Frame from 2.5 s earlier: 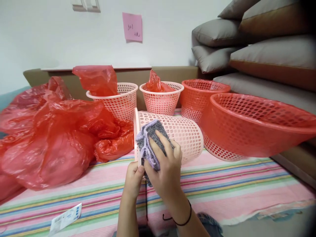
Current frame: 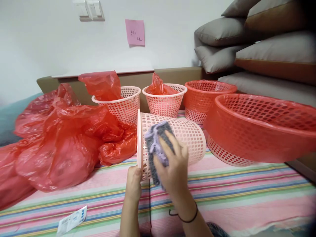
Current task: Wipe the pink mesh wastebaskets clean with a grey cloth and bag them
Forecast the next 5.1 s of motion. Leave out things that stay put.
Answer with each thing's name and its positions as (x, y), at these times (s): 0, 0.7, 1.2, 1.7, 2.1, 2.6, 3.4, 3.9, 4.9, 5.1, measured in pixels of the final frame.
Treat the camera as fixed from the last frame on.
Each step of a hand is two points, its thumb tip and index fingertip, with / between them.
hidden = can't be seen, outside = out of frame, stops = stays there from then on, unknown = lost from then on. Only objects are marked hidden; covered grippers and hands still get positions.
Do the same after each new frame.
pink mesh wastebasket: (170, 142) (171, 144) (168, 147) (173, 145) (169, 150) (171, 149) (166, 148) stops
grey cloth with purple trim: (159, 147) (150, 151) (204, 147) (153, 152) (200, 146) (207, 147) (198, 149) (178, 148) (202, 149) (175, 149)
left hand: (139, 167)/(146, 177) (140, 179)/(146, 188) (139, 175)/(152, 179) (135, 164)/(146, 176) (144, 182)/(151, 177) (140, 167)/(156, 172) (142, 166)/(158, 174) (143, 166)/(159, 171) stops
right hand: (157, 154)/(157, 138) (150, 160)/(148, 141) (203, 140)/(206, 133) (153, 157)/(152, 140) (200, 141)/(203, 132) (205, 141)/(209, 134) (195, 144)/(199, 135) (178, 147)/(180, 134) (200, 143)/(205, 135) (172, 151)/(175, 136)

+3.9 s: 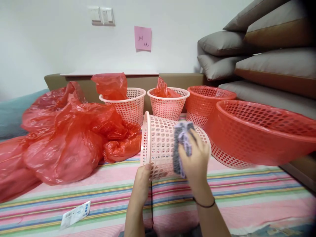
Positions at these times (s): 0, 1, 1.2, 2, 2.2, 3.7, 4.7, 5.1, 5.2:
grey cloth with purple trim: (183, 146) (205, 148) (180, 146) (180, 146) (165, 147) (165, 149) (206, 149) (171, 145) (162, 147)
left hand: (151, 160)/(164, 166) (153, 160)/(165, 167) (153, 160)/(164, 166) (153, 160)/(165, 165) (152, 160)/(163, 163) (151, 159)/(162, 165) (150, 161)/(155, 163) (149, 162)/(156, 168) (148, 162)/(155, 169)
right hand: (183, 145)/(185, 133) (203, 143)/(208, 135) (178, 148)/(180, 135) (179, 149)/(182, 136) (165, 153)/(165, 138) (164, 156)/(165, 141) (207, 144)/(210, 139) (169, 150)/(169, 135) (161, 153)/(160, 137)

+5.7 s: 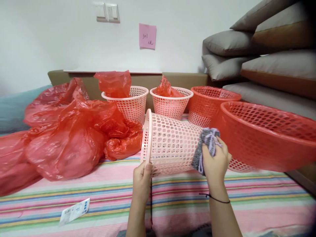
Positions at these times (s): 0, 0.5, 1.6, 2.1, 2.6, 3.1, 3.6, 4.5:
pink mesh wastebasket: (174, 144) (173, 144) (176, 143) (175, 143) (178, 143) (176, 143) (175, 143) (187, 177)
grey cloth with purple trim: (206, 150) (195, 148) (179, 148) (208, 150) (177, 147) (209, 152) (209, 152) (225, 172)
left hand: (150, 162)/(153, 172) (151, 162)/(154, 173) (151, 161)/(154, 174) (151, 162)/(154, 172) (151, 161)/(153, 174) (151, 162)/(156, 172) (149, 164)/(155, 162) (142, 204)/(153, 213)
right hand: (203, 144)/(204, 139) (195, 146)/(199, 136) (177, 151)/(178, 137) (206, 144)/(209, 138) (177, 150)/(178, 136) (211, 146)/(215, 141) (211, 146)/(211, 144) (224, 168)/(222, 154)

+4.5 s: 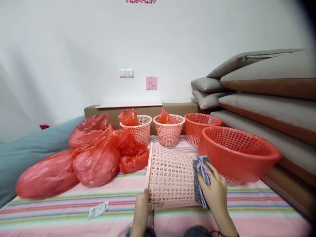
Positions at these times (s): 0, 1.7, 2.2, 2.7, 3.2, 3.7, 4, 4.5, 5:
pink mesh wastebasket: (175, 178) (176, 190) (173, 186) (172, 190) (173, 192) (177, 201) (187, 223) outside outside
grey cloth with purple trim: (202, 178) (197, 179) (197, 178) (198, 182) (201, 186) (206, 198) (222, 235) outside outside
right hand: (199, 174)/(201, 166) (197, 178)/(196, 168) (196, 175)/(195, 167) (197, 179)/(196, 169) (199, 183)/(197, 173) (206, 198)/(204, 185) (222, 233)/(222, 214) outside outside/(226, 236)

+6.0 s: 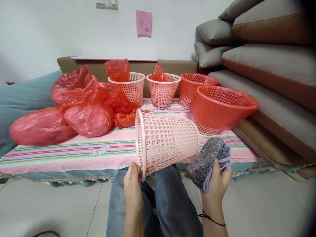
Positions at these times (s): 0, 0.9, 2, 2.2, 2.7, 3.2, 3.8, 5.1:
pink mesh wastebasket: (166, 142) (163, 141) (159, 132) (159, 132) (160, 133) (161, 132) (163, 137) (160, 140)
grey cloth with purple trim: (208, 163) (175, 145) (172, 151) (168, 152) (168, 156) (168, 164) (173, 174) (175, 181)
left hand: (134, 162)/(138, 177) (153, 166)/(153, 163) (162, 152)/(164, 137) (160, 153)/(159, 148) (160, 157)/(161, 155) (155, 149)/(159, 148) (166, 184)/(152, 148) (169, 176)/(169, 161)
right hand: (216, 159)/(219, 154) (176, 154)/(176, 144) (178, 159)/(173, 160) (176, 162)/(172, 162) (176, 166)/(172, 167) (174, 167)/(167, 162) (171, 170)/(177, 159) (186, 163)/(188, 155)

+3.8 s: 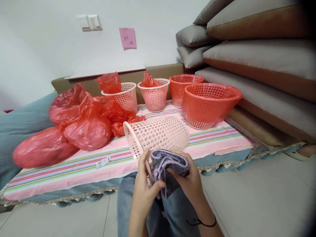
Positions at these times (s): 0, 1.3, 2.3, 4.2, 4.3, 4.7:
grey cloth with purple trim: (169, 170) (173, 177) (174, 159) (163, 163) (165, 163) (165, 172)
left hand: (162, 180)/(148, 150) (166, 173)/(166, 159) (161, 166)/(155, 155) (155, 176)/(163, 165) (158, 172)/(160, 163) (169, 184)/(152, 156)
right hand: (167, 167)/(171, 156) (180, 159)/(183, 152) (193, 156)/(196, 148) (158, 191)/(165, 152) (163, 184)/(165, 154) (170, 212)/(162, 163)

